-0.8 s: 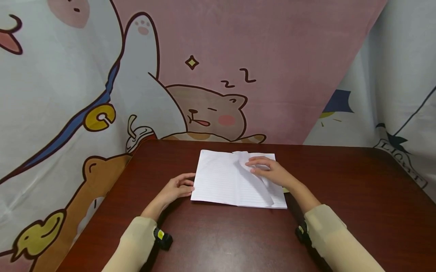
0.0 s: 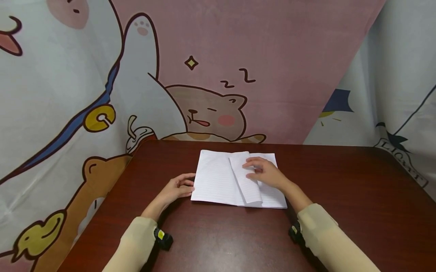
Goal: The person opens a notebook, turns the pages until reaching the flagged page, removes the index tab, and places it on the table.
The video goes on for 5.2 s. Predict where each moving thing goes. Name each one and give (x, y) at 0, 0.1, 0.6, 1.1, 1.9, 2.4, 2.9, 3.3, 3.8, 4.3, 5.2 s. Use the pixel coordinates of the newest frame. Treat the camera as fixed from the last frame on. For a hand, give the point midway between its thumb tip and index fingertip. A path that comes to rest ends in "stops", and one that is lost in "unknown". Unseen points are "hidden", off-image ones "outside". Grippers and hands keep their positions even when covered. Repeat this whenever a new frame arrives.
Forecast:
right hand: (250, 172) (249, 171) (243, 166) (234, 166) (232, 179) (233, 182) (232, 183) (234, 179) (254, 171) (269, 163) (275, 163)

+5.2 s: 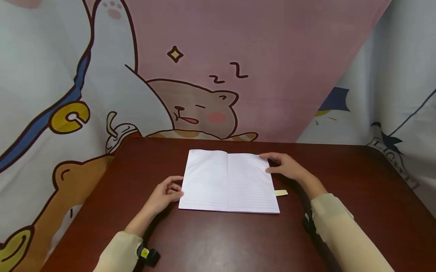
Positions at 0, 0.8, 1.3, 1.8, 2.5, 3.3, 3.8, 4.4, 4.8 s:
right hand: (267, 164) (267, 165) (267, 160) (270, 156) (269, 159) (272, 158) (271, 156) (265, 160) (262, 161)

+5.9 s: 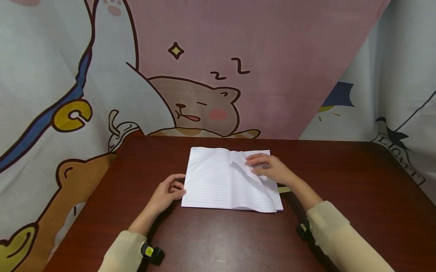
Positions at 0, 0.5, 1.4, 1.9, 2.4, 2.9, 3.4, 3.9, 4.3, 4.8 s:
right hand: (253, 168) (248, 170) (242, 170) (240, 172) (236, 173) (234, 175) (232, 178) (233, 177) (236, 174) (240, 170)

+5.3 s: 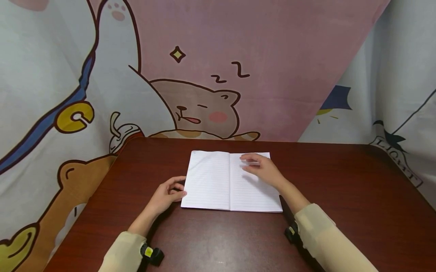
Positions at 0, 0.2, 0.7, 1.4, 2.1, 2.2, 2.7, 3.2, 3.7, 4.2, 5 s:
right hand: (247, 164) (252, 160) (266, 156) (274, 160) (274, 161) (273, 161) (274, 161) (275, 161) (276, 160) (266, 166) (258, 174)

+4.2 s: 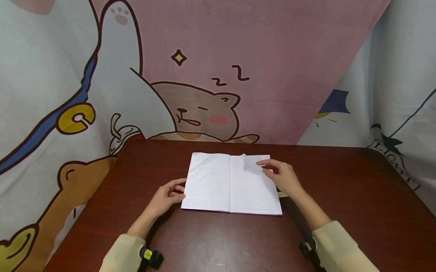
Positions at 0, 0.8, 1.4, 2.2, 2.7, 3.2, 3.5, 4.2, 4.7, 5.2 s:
right hand: (265, 168) (257, 176) (251, 180) (244, 181) (239, 180) (233, 181) (229, 182) (228, 184) (233, 181) (244, 177)

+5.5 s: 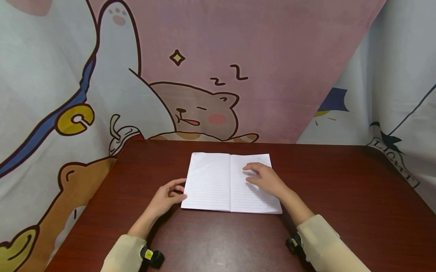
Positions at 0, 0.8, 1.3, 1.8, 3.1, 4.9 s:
right hand: (250, 175) (267, 174) (273, 173) (273, 173) (270, 175) (256, 172)

